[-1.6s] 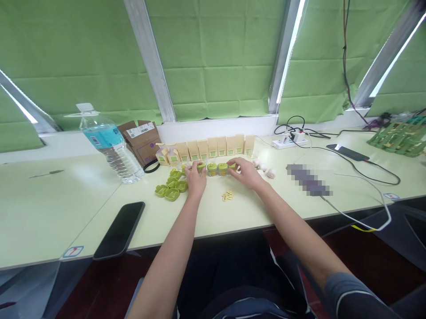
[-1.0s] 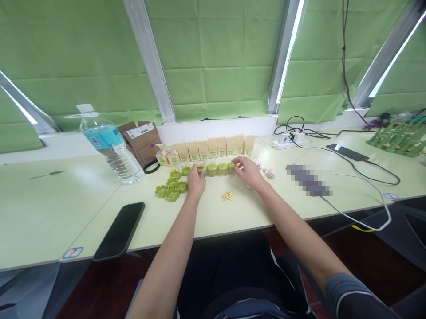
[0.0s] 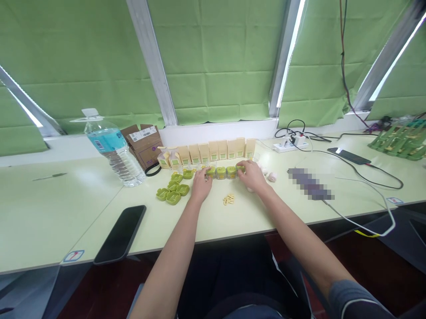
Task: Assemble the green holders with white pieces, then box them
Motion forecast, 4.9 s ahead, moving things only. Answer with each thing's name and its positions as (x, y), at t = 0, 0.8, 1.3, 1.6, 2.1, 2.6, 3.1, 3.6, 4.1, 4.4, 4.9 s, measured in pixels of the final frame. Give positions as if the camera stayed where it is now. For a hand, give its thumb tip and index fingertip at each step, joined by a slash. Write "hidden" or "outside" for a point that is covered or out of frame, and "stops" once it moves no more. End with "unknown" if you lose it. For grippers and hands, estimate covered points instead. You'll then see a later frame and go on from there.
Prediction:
green square holder: (188, 175) (188, 175) (187, 171) (187, 172) (203, 171) (222, 170) (228, 179) (227, 176) (221, 173) stops
left hand: (209, 177)/(211, 169) (203, 176)/(204, 168) (197, 175)/(197, 166) (197, 178)/(197, 170) (197, 178)/(198, 170) (219, 176)/(222, 167) (225, 183)/(232, 177) (226, 182)/(232, 171) (223, 179)/(222, 165) (222, 179)/(222, 167) (222, 181)/(224, 170)
right hand: (240, 170)/(237, 166) (228, 199)/(229, 194) (231, 193)/(230, 195) (233, 189)/(232, 193) (231, 179)/(231, 182) (229, 177)/(225, 169) (230, 185)/(227, 181) (230, 184)/(227, 173) (230, 178)/(226, 173) stops

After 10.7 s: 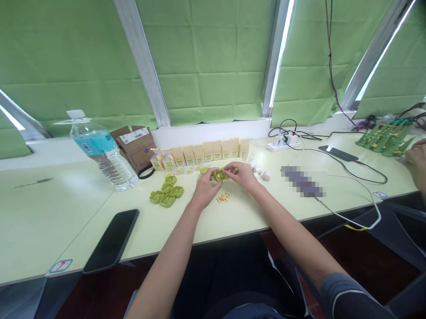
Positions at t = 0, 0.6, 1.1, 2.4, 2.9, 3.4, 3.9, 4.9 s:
right hand: (223, 172)/(223, 171) (223, 177)/(222, 174) (223, 179)/(220, 177) (223, 180)/(220, 179) (222, 179)/(219, 179) (224, 177)/(219, 175) (225, 170)/(223, 173) (249, 168)/(248, 163)

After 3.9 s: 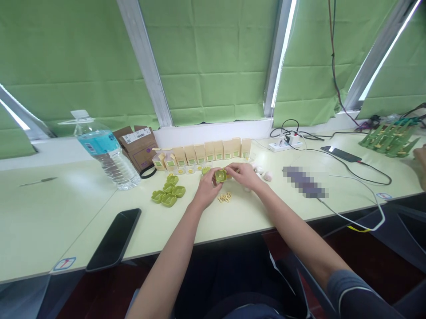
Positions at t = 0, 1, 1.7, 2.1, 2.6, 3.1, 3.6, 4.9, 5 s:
white rounded piece: hidden hidden (220, 163) (220, 172) stops
right hand: (226, 170)/(224, 173) (251, 168)/(250, 163) (216, 169)/(216, 157) (219, 178)/(216, 167) (221, 174)/(218, 168) (221, 174)/(220, 169) (220, 175)/(222, 171) (221, 176)/(220, 167) (221, 175)/(220, 168)

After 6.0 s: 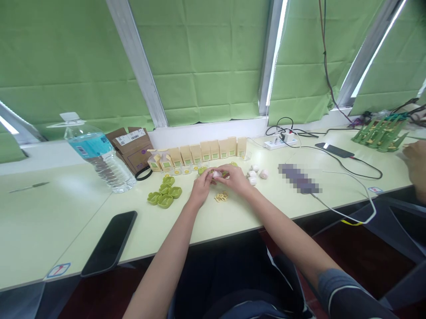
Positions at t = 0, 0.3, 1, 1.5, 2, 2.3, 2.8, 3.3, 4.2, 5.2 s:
left hand: (213, 173)/(215, 169) (213, 174)/(216, 171) (211, 174)/(216, 170) (217, 181)/(216, 168) (216, 180)/(215, 168) (215, 180)/(213, 168) (218, 181)/(217, 169) (213, 179)/(212, 169) (214, 181)/(215, 169) (216, 182)/(216, 170)
right hand: (215, 177)/(211, 171) (215, 178)/(211, 172) (215, 176)/(212, 171) (216, 173)/(214, 169) (219, 171)/(215, 169) (221, 171)/(214, 171) (226, 176)/(217, 176) (224, 176)/(213, 175) (224, 176)/(219, 179) (245, 161)/(247, 160)

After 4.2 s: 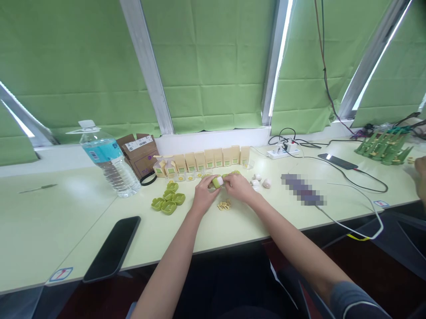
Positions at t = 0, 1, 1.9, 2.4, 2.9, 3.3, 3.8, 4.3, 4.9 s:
clear plastic cube cover: hidden (250, 168) (224, 174) (224, 177) (225, 179) (225, 180) (224, 182) (224, 182) (222, 185)
right hand: (228, 183)/(223, 186) (249, 169)/(250, 168) (225, 178)/(228, 166) (226, 179)/(225, 167) (225, 181)/(223, 174) (224, 181)/(223, 176) (223, 182)/(223, 177) (222, 182)/(224, 180) (221, 187)/(222, 177)

